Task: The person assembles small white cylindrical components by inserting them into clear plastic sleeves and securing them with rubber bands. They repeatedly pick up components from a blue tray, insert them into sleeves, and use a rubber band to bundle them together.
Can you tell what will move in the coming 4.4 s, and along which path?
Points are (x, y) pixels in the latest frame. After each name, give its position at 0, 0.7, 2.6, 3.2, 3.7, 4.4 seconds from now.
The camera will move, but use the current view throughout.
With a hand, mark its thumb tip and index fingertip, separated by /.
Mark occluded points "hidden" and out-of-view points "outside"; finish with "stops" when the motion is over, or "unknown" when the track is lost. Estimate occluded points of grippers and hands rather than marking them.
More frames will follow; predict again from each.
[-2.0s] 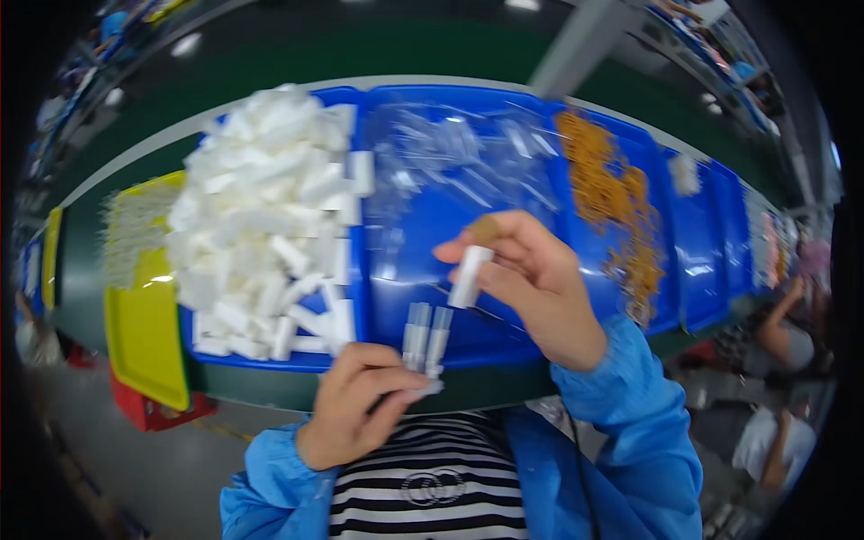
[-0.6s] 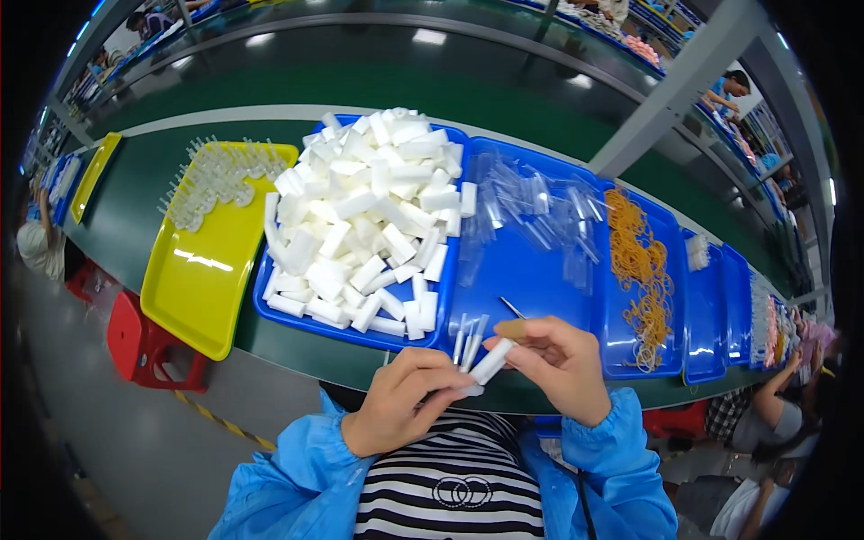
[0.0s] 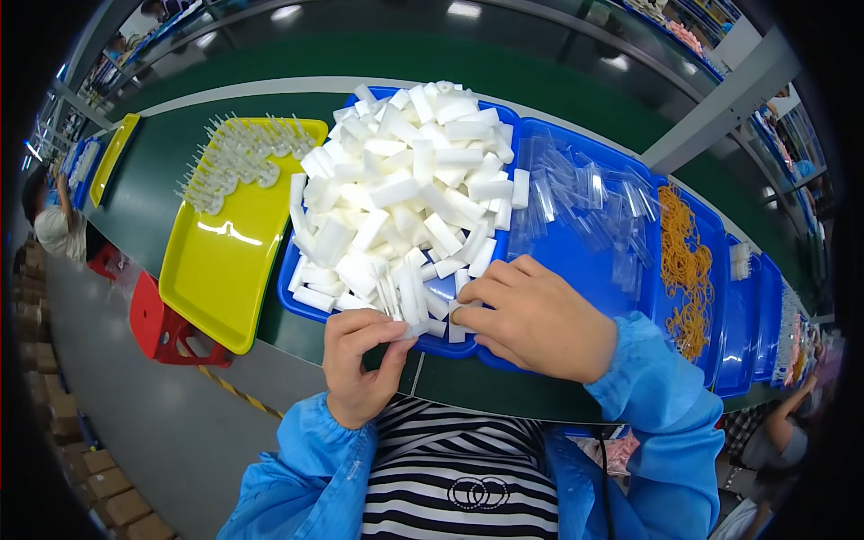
pronged plastic holder: (401, 308) (479, 327) (470, 329) (501, 340) (495, 349) (465, 324)
white foam piece: (414, 305) (495, 328) (484, 325) (517, 341) hidden hidden
white foam piece: hidden (529, 303) (467, 321) (498, 333) hidden hidden
white foam piece: hidden hidden (516, 298) (560, 271) (512, 338) (478, 320)
left hand: (407, 336)/(395, 325) (461, 376)/(489, 359) (454, 374)/(481, 353) (480, 382)/(512, 367) (474, 371)/(481, 354) (451, 363)/(477, 352)
right hand: (493, 337)/(465, 318) (498, 325)/(505, 280) (512, 320)/(509, 279) (554, 279)/(556, 263) (510, 347)/(517, 309) (495, 253)/(498, 221)

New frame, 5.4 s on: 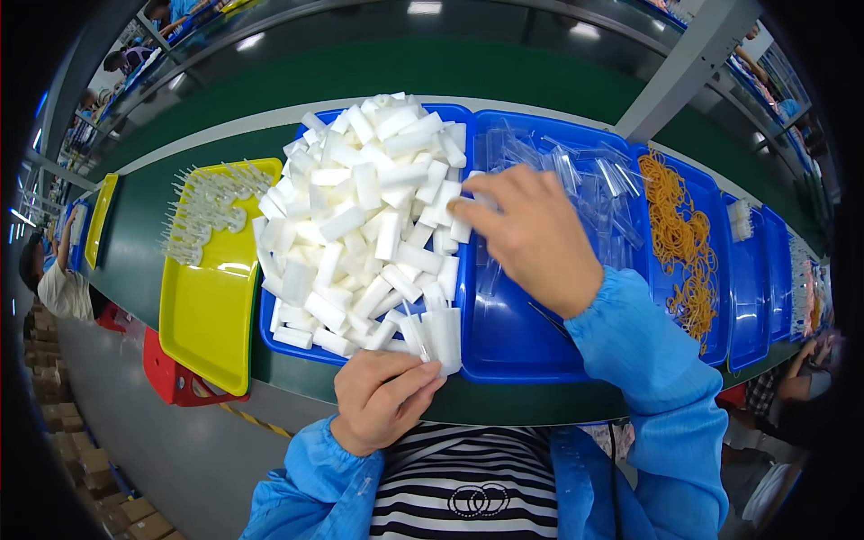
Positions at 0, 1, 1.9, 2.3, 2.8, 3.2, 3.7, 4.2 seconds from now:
pronged plastic holder: (433, 340) (476, 361) (498, 365) (497, 360) (517, 362) (494, 336) stops
white foam piece: (462, 223) (490, 291) (512, 358) hidden hidden hidden hidden hidden
clear plastic sleeve: hidden hidden (523, 282) (523, 282) (523, 282) (540, 289) (564, 299) (546, 320)
left hand: (437, 376)/(433, 365) (462, 410)/(493, 392) (479, 414)/(515, 398) (471, 396)/(493, 384) (504, 394)/(505, 346) (486, 366)/(485, 321) (486, 360)/(491, 325) (489, 366)/(489, 334)
right hand: (488, 230)/(469, 212) (476, 300)/(488, 265) (512, 342)/(514, 321) (506, 365)/(514, 347) (550, 359)/(555, 331) (525, 287)/(518, 266) (551, 306)/(569, 279) (521, 326)/(546, 299)

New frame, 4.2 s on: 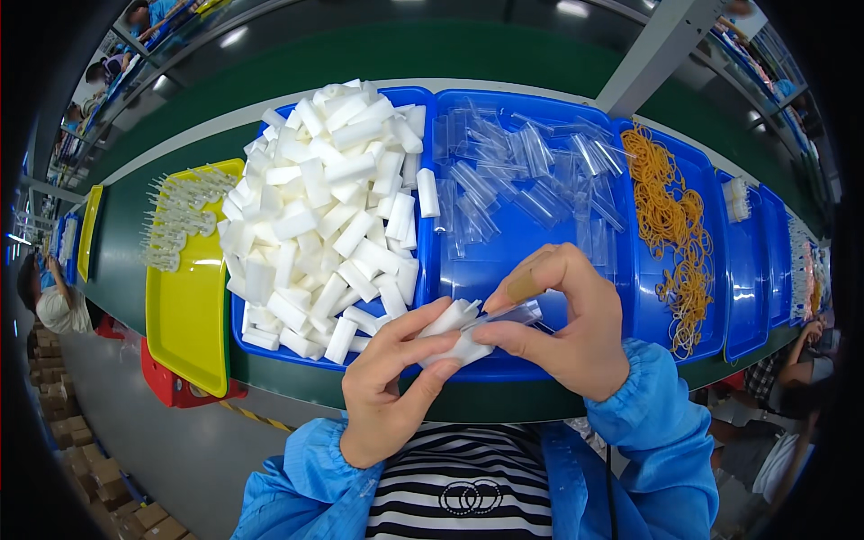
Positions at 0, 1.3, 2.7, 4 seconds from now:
pronged plastic holder: (456, 337) (477, 345) (465, 329) (477, 336)
clear plastic sleeve: (510, 317) (494, 355) hidden hidden
clear plastic sleeve: hidden hidden (523, 281) (502, 331)
left hand: (453, 365)/(451, 332) (457, 385)/(433, 356) (452, 356)/(454, 320) (454, 369)/(455, 332)
right hand: (482, 325)/(510, 295) (477, 370)/(505, 325) (505, 306)/(517, 254) (527, 320)/(529, 282)

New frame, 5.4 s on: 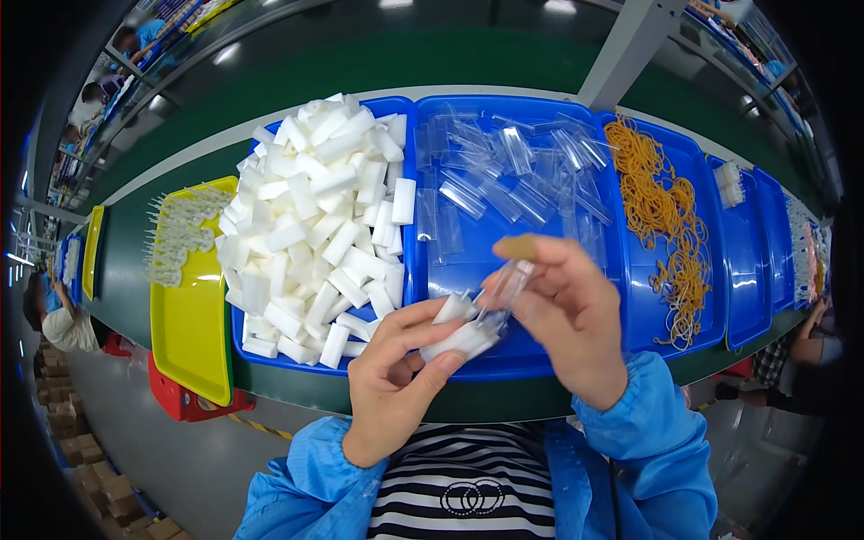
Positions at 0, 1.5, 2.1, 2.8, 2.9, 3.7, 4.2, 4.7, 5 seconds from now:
pronged plastic holder: (462, 333) (476, 344) (473, 353) (434, 330) (437, 331) (455, 338) (456, 338) (456, 316) (463, 318)
clear plastic sleeve: (506, 289) (513, 318) (487, 351) hidden hidden hidden hidden hidden hidden
clear plastic sleeve: hidden hidden hidden hidden (492, 227) (502, 319) (484, 340) (471, 302) (469, 322)
left hand: (455, 359)/(455, 323) (458, 381)/(451, 357) (466, 395)/(458, 333) (424, 358)/(421, 316) (436, 361)/(430, 323) (452, 361)/(453, 329) (459, 363)/(457, 333) (456, 355)/(446, 297) (467, 368)/(448, 297)
right hand: (519, 299)/(508, 242) (520, 320)/(525, 284) (496, 357)/(499, 313) (486, 237)/(470, 204) (484, 254)/(484, 199) (512, 325)/(492, 288) (502, 350)/(486, 321) (461, 359)/(489, 251) (463, 354)/(472, 269)

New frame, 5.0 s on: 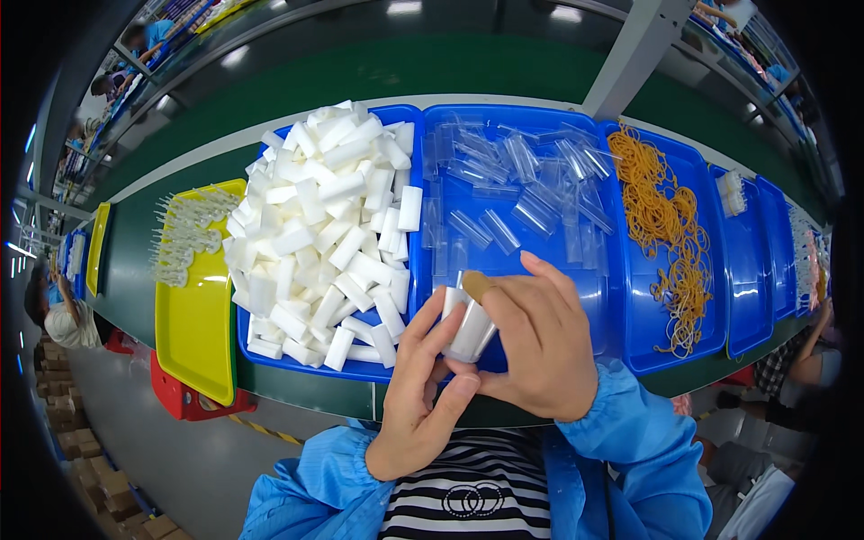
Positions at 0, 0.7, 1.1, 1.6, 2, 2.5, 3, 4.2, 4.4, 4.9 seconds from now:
pronged plastic holder: (467, 324) (473, 339) (457, 336) (459, 340) (464, 345) (456, 309) (473, 326) (466, 367) stops
clear plastic sleeve: hidden hidden (497, 226) (511, 316) (515, 315) (471, 291) (476, 328) hidden hidden hidden
metal tweezers: (530, 330) (530, 330) (530, 330) hidden hidden hidden hidden (563, 298) (547, 301) (528, 339)
left hand: (469, 372)/(452, 303) (460, 369)/(454, 321) (454, 366)/(449, 328) (460, 364)/(458, 332) (465, 366)/(462, 336) (463, 358)/(451, 295) (460, 359)/(441, 292) (499, 384)/(469, 336) stops
right hand: (466, 360)/(476, 277) (494, 251)/(486, 223) (488, 252)/(491, 215) (478, 332)/(497, 300) (479, 334)/(500, 310) (479, 351)/(493, 259) (477, 365)/(478, 290) (573, 298)/(574, 277) (546, 314)/(549, 293) (515, 354)/(530, 322)

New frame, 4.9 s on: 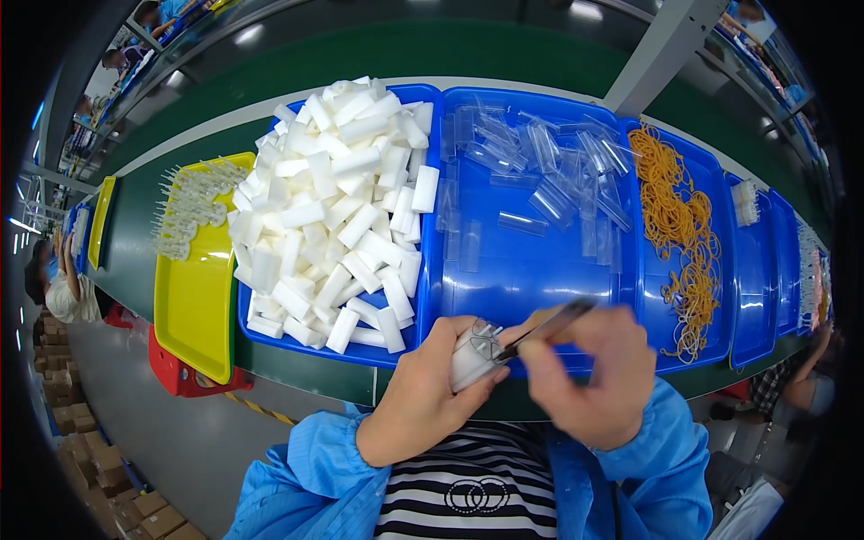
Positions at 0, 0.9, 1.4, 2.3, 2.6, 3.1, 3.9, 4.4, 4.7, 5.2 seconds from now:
pronged plastic holder: (474, 356) (464, 360) (465, 369) (460, 361) (463, 366) (462, 347) (382, 329) (501, 396) (495, 391) (497, 374)
metal tweezers: (543, 331) (567, 267) (538, 306) (538, 314) stops
orange rubber band: hidden hidden hidden (692, 264) (707, 286) (533, 358) (480, 390) (480, 417) (468, 456) (490, 375)
left hand: (502, 376)/(480, 326) (495, 390)/(504, 358) (475, 391)/(513, 353) (496, 397)/(488, 365) (502, 398)/(495, 368) (525, 360)/(503, 336) (448, 354)/(427, 323) (491, 391)/(495, 303) (498, 402)/(509, 388) (507, 378)/(467, 267)
right hand: (527, 345)/(546, 313) (556, 288)/(566, 262) (547, 323)/(550, 309) (698, 278)/(702, 272) (711, 290)/(716, 287) (557, 379)/(563, 360) (670, 496)/(597, 477) (479, 438)/(499, 346) (511, 496)/(473, 476) (491, 403)/(498, 341)

